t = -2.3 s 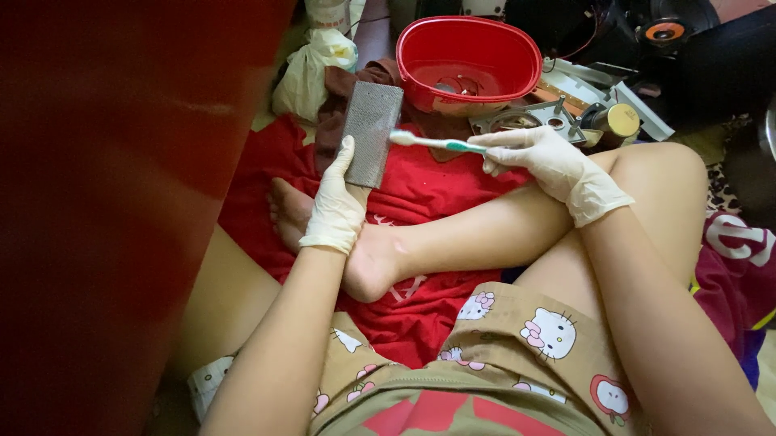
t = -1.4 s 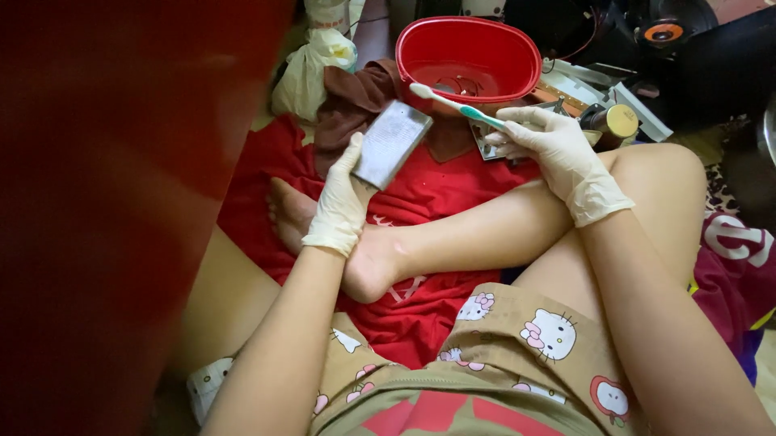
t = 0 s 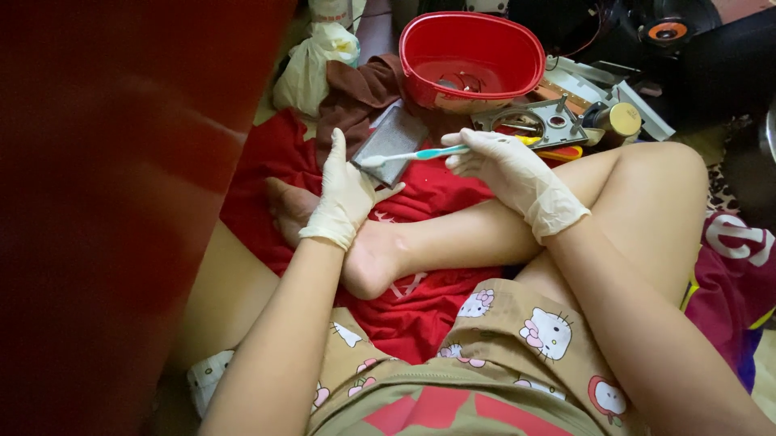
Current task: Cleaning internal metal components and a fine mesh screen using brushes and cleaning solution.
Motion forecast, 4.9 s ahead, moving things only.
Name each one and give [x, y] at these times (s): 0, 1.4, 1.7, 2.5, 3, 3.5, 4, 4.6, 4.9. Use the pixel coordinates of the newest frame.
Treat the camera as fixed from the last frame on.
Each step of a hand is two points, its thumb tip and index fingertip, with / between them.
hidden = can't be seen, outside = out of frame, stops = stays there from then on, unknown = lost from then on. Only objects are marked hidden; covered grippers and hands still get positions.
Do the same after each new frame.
gray rectangular metal plate: [390, 143] [391, 146] [392, 146] [403, 145] [405, 149] [405, 149] [404, 153] [409, 159] [415, 140]
white and teal toothbrush: [436, 153] [450, 158] [457, 155] [457, 143] [449, 141] [444, 161] [472, 136] [529, 112] [533, 107]
left hand: [333, 119]/[381, 135] [343, 122]/[379, 135] [355, 127]/[379, 137] [366, 144]/[373, 150] [370, 144]/[375, 150] [372, 146]/[373, 151] [370, 147]/[371, 151] [382, 145]/[388, 150] [418, 153]/[418, 138]
right hand: [465, 130]/[448, 134] [486, 109]/[474, 128] [487, 108]/[486, 132] [490, 108]/[471, 125] [489, 108]/[462, 128] [477, 118]/[459, 139] [509, 97]/[487, 120] [564, 90]/[555, 99] [563, 93]/[550, 99]

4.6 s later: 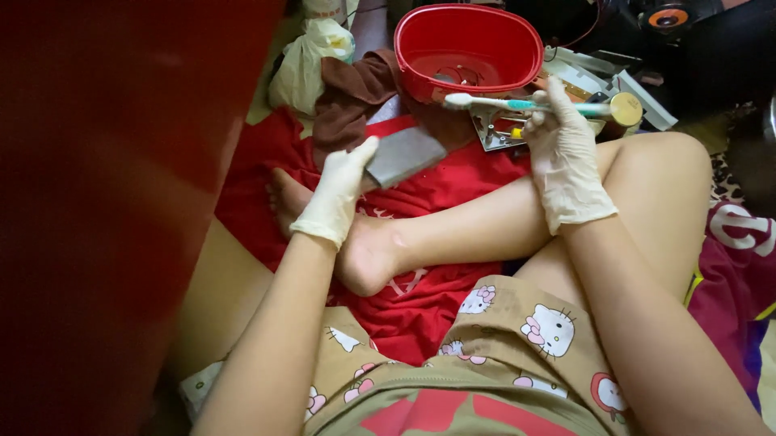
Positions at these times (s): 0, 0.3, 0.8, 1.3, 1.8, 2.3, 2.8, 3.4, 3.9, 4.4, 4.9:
gray rectangular metal plate: [403, 155] [409, 136] [412, 150] [394, 134] [402, 138] stops
white and teal toothbrush: [524, 105] [527, 101] [503, 132] [486, 129] [480, 132] [478, 133] [479, 133] [486, 127] stops
left hand: [375, 141]/[381, 147] [412, 150]/[411, 134] [419, 170]/[408, 145] [405, 143]/[394, 132] [413, 152]/[406, 138] [415, 151]/[405, 137] [412, 155]/[404, 138] stops
right hand: [558, 83]/[549, 92] [558, 86]/[544, 92] [511, 106]/[497, 113] [495, 125]/[481, 113] [485, 127]/[466, 116] [485, 123]/[467, 115] [482, 125]/[464, 114] [490, 117]/[474, 110] [491, 115]/[475, 110] [495, 108]/[469, 107] [495, 115]/[476, 105]

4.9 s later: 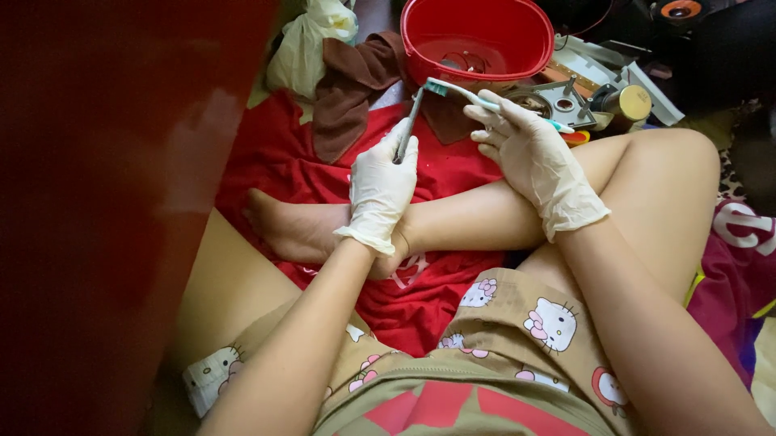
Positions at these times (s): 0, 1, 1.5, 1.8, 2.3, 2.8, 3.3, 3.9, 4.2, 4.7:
gray rectangular metal plate: [410, 125] [423, 139] [410, 132] [411, 131] [410, 129] [408, 130] hidden hidden hidden [391, 136]
white and teal toothbrush: [496, 108] [498, 107] [494, 112] [500, 110] [495, 118] [487, 118] [527, 101] [514, 106] stops
left hand: [415, 143]/[408, 121] [425, 159]/[424, 131] [416, 151]/[410, 127] [416, 148]/[409, 126] [415, 149]/[408, 127] [415, 150]/[408, 127] [413, 134]/[408, 117] [428, 121]/[419, 101] [413, 138]/[401, 116] [398, 127]/[384, 103]
right hand: [505, 101]/[484, 90] [508, 94]/[485, 87] [511, 91]/[484, 94] [512, 92]/[487, 94] [507, 95]/[483, 99] [503, 96]/[479, 99] [546, 86]/[518, 84] [535, 83]/[504, 88] stops

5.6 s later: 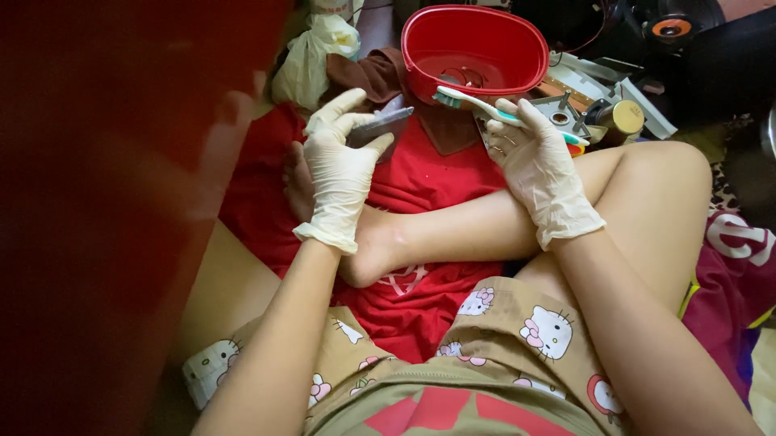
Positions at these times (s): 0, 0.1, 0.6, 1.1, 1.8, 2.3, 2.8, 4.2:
gray rectangular metal plate: [380, 126] [385, 131] [396, 130] [384, 130] [383, 133] [389, 136] [407, 143] [396, 121]
white and teal toothbrush: [508, 117] [508, 118] [502, 113] [475, 134] [478, 128] [471, 131] [476, 130] [552, 113]
left hand: [397, 139]/[380, 110] [405, 144]/[378, 107] [421, 133]/[404, 107] [414, 136]/[397, 124] [413, 136]/[398, 129] [419, 136]/[402, 120] [436, 142]/[415, 122] [394, 71]/[389, 78]
right hand: [526, 100]/[501, 100] [526, 100]/[502, 100] [524, 103]/[496, 96] [496, 126]/[465, 113] [497, 121]/[469, 106] [495, 125]/[462, 110] [502, 120]/[466, 109] [576, 106]/[544, 90]

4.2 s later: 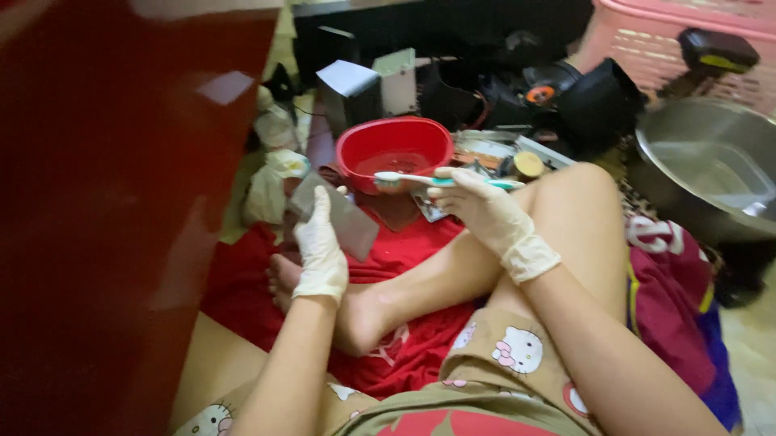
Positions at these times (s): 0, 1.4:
gray rectangular metal plate: [335, 216] [358, 240]
white and teal toothbrush: [445, 182] [426, 221]
left hand: [321, 182]/[323, 187] [312, 217]/[339, 215]
right hand: [456, 173]/[435, 168] [427, 202]/[416, 212]

